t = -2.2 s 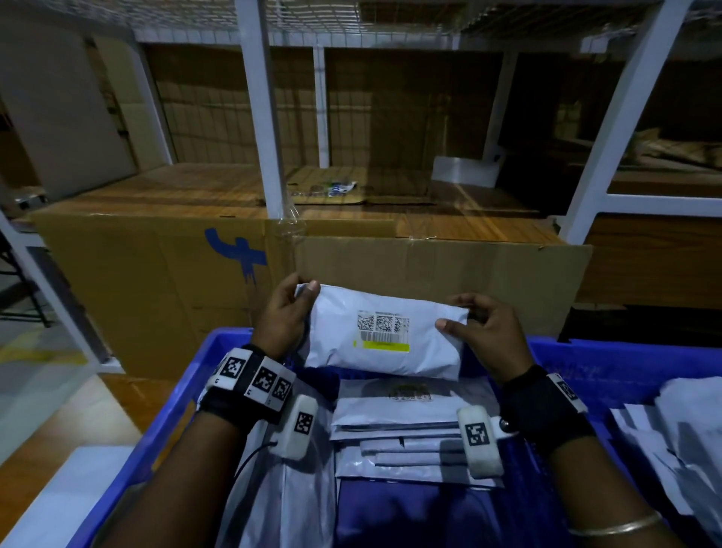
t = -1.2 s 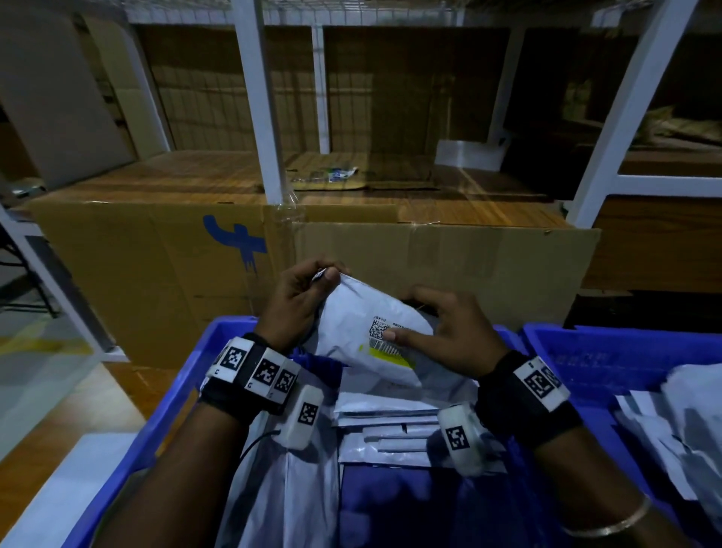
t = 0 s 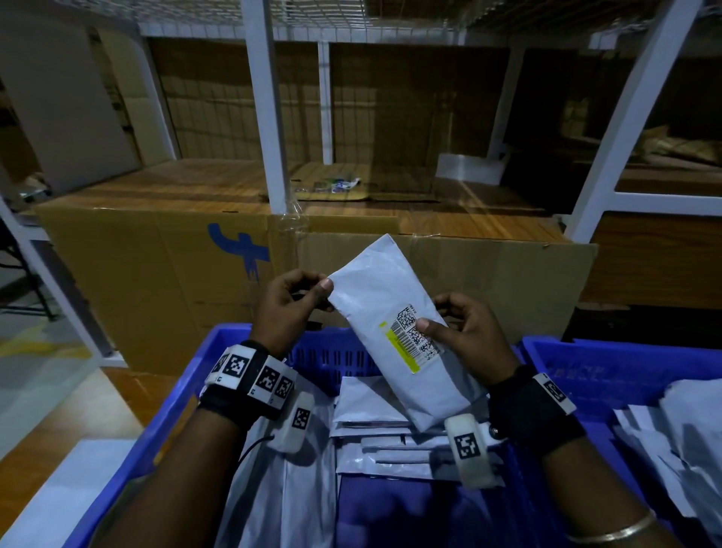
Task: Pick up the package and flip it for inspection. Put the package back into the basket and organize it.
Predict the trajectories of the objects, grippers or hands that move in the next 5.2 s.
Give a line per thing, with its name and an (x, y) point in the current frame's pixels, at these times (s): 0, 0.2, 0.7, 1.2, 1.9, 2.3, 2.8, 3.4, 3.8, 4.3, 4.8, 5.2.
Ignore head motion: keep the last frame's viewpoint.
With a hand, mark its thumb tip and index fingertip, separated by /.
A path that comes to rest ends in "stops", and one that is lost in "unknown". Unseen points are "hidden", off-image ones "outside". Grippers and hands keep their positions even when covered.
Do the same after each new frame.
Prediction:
white mailer with yellow label: (406, 331) (398, 317) (386, 327) (388, 385) (405, 394) (400, 394) (378, 406) (374, 406) (383, 404) (395, 400) stops
white mailer with black stripe and yellow label: hidden hidden hidden hidden hidden hidden hidden hidden (313, 481) (313, 481) (305, 478) (328, 429)
left hand: (327, 280)/(329, 281) (364, 309)/(364, 295) (367, 321)/(372, 304) (384, 350)/(384, 336) (356, 355)/(357, 341) (354, 370)/(357, 346) (354, 357)/(357, 342) (351, 346)/(350, 334) (325, 326)/(322, 315) (315, 329)/(313, 319) (311, 318)/(309, 317) (325, 316)/(322, 338)
right hand: (416, 321)/(422, 310) (413, 307)/(422, 301) (421, 302)/(456, 251) (399, 365)/(395, 334) (435, 368)/(433, 349) (425, 376)/(419, 347) (400, 415)/(392, 376) (407, 404)/(405, 377) (336, 421)/(329, 409) (312, 419)/(293, 426) (303, 418)/(301, 415) (335, 379)/(335, 367)

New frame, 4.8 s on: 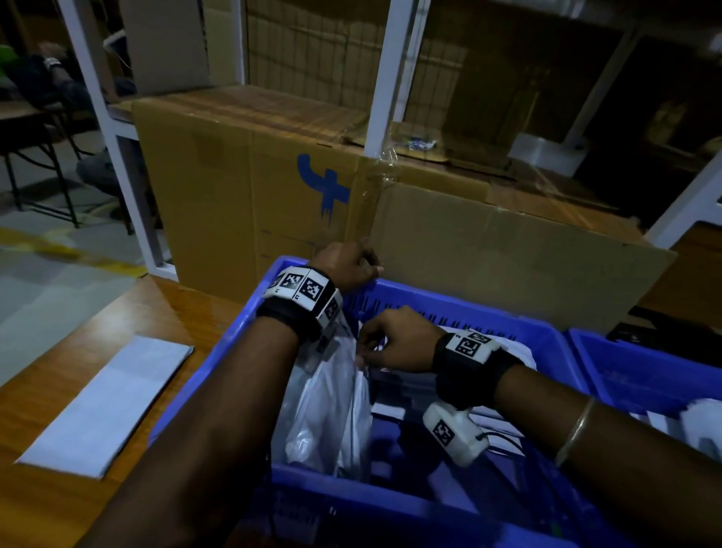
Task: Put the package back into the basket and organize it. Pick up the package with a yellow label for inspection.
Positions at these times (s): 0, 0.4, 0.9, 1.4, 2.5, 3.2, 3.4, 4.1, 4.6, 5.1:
white mailer with black stripe and yellow label: (359, 407) (392, 368) (428, 341) (426, 288) (457, 282) (449, 303) (442, 298) (464, 299) (463, 298) (458, 292)
left hand: (381, 266)/(375, 266) (400, 266)/(396, 286) (403, 263)/(408, 269) (370, 228)/(381, 232) (404, 224)/(409, 219) (399, 232)/(402, 240) (395, 224)/(401, 233) (416, 239)/(414, 243) (422, 262)/(416, 239) (426, 279)/(431, 246)
right hand: (363, 355)/(359, 352) (401, 326)/(406, 315) (436, 307)/(442, 290) (472, 314)/(471, 299) (489, 281)/(494, 265) (485, 292)/(484, 287) (495, 296)/(490, 281) (476, 283)/(492, 296) (466, 288)/(474, 272) (479, 276)/(492, 256)

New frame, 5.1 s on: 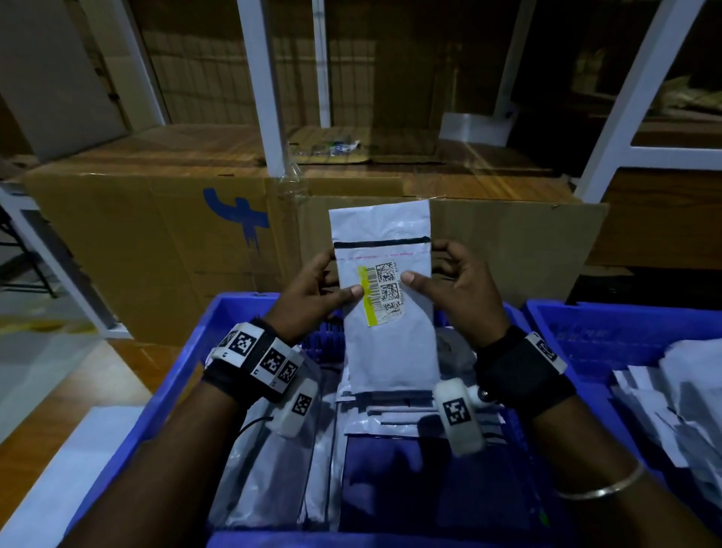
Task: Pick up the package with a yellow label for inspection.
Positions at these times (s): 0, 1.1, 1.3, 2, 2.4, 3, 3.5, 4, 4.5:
white mailer with black stripe and yellow label: (386, 297) (397, 300) (390, 315) (398, 341) (399, 342) (402, 349) (407, 350) (407, 351) (429, 346)
left hand: (355, 290)/(355, 254) (344, 291)/(340, 280) (333, 290)/(336, 290) (347, 315)/(341, 293) (348, 317)/(341, 294) (364, 333)/(363, 327) (372, 330)/(375, 324) (362, 319)/(364, 316) (333, 286)/(331, 286)
right hand: (404, 276)/(416, 251) (458, 279)/(469, 271) (439, 292)/(456, 259) (434, 314)/(436, 292) (399, 365)/(394, 334) (413, 355)/(414, 338) (418, 360)/(420, 344) (413, 362)/(415, 342) (314, 414)/(305, 403)

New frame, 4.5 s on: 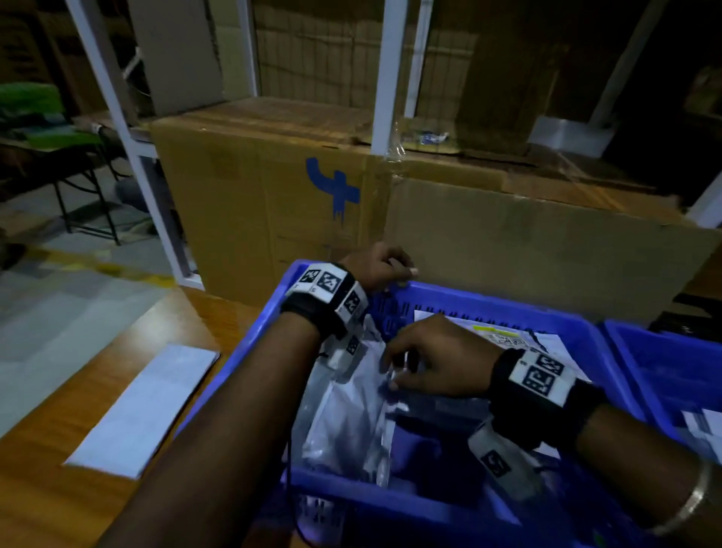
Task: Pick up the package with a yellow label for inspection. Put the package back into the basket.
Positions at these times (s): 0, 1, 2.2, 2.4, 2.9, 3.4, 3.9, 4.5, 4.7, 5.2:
white mailer with barcode label: (380, 424) (376, 398) (458, 341) (468, 350) (492, 350) (509, 353) (512, 317) (517, 324) (491, 307) (501, 343)
left hand: (415, 269)/(409, 269) (321, 311)/(362, 300) (425, 314)/(407, 304) (417, 307)/(406, 304) (467, 293)/(457, 281) (460, 260)/(452, 258) (456, 268)/(453, 251) (482, 306)/(470, 283) (467, 283)/(462, 250) (486, 305)/(451, 296)
right hand: (390, 385)/(381, 373) (390, 370)/(362, 376) (530, 334)/(525, 315) (542, 338)/(540, 319) (493, 337)/(498, 322) (491, 329)/(490, 303) (518, 288)/(520, 261) (554, 250)/(554, 224) (551, 269)/(576, 217) (541, 292)/(547, 277)

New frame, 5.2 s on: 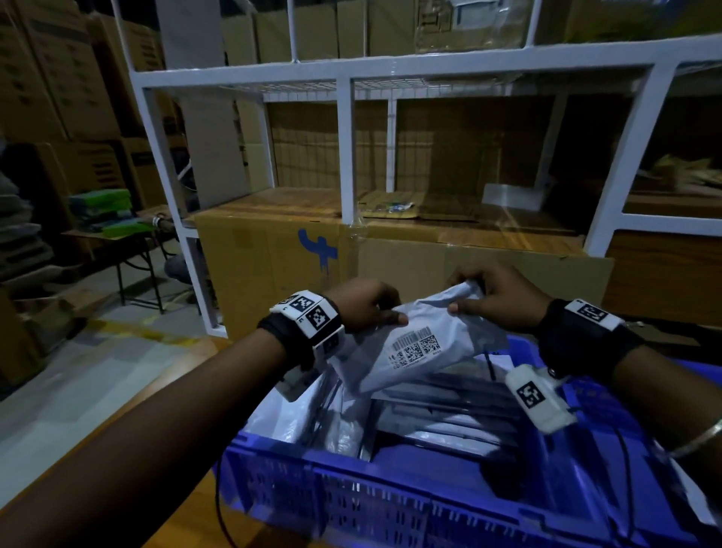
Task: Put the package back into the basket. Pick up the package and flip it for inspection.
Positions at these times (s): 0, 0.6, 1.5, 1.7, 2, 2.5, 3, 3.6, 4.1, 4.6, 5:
white mailer with barcode label: (412, 342) (405, 361) (428, 475) (437, 486) (433, 486) (438, 480) stops
white mailer with barcode label: hidden hidden (308, 399) (308, 399) (308, 399) (308, 399) (308, 399) (295, 391) (316, 326) (393, 323) (418, 326)
left hand: (406, 319)/(388, 316) (380, 317)/(377, 319) (363, 315)/(360, 319) (360, 319)/(356, 323) (359, 321)/(355, 324) (334, 312)/(330, 315) (288, 324)/(286, 324) (282, 328)/(280, 330) (310, 314)/(301, 315) (365, 307)/(360, 299) (389, 302)/(378, 289)
right hand: (448, 309)/(449, 298) (427, 340)/(414, 328) (427, 445)/(417, 440) (436, 465)/(427, 457) (428, 491)/(430, 481) (357, 389)/(363, 388) (316, 375)/(308, 366) (324, 363)/(320, 366) (344, 301)/(339, 297) (419, 301)/(424, 285) (448, 305)/(457, 295)

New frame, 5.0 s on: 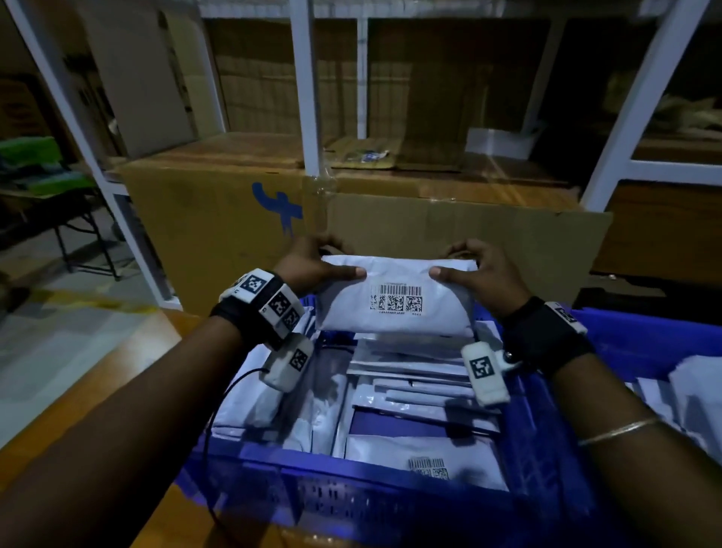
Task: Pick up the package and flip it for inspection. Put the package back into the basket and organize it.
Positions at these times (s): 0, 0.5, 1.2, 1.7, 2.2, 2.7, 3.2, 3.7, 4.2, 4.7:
white mailer with barcode label: (397, 296) (401, 292) (415, 295) (408, 291) (431, 269) (414, 284) (385, 259) (376, 250) (380, 257) (397, 278)
left hand: (364, 272)/(351, 257) (360, 251)/(354, 250) (355, 253)/(348, 267) (345, 244)/(340, 262) (364, 282)/(358, 286) (367, 267)/(371, 265) (339, 243)/(337, 255) (328, 241)/(334, 241) (333, 241)/(335, 241) (347, 254)/(352, 248)
right hand: (432, 273)/(443, 261) (436, 270)/(446, 255) (461, 260)/(466, 258) (463, 259)/(454, 262) (493, 250)/(486, 252) (474, 255)/(467, 258) (448, 287)/(455, 267) (452, 283)/(459, 280) (445, 288)/(452, 290) (467, 257)/(459, 266)

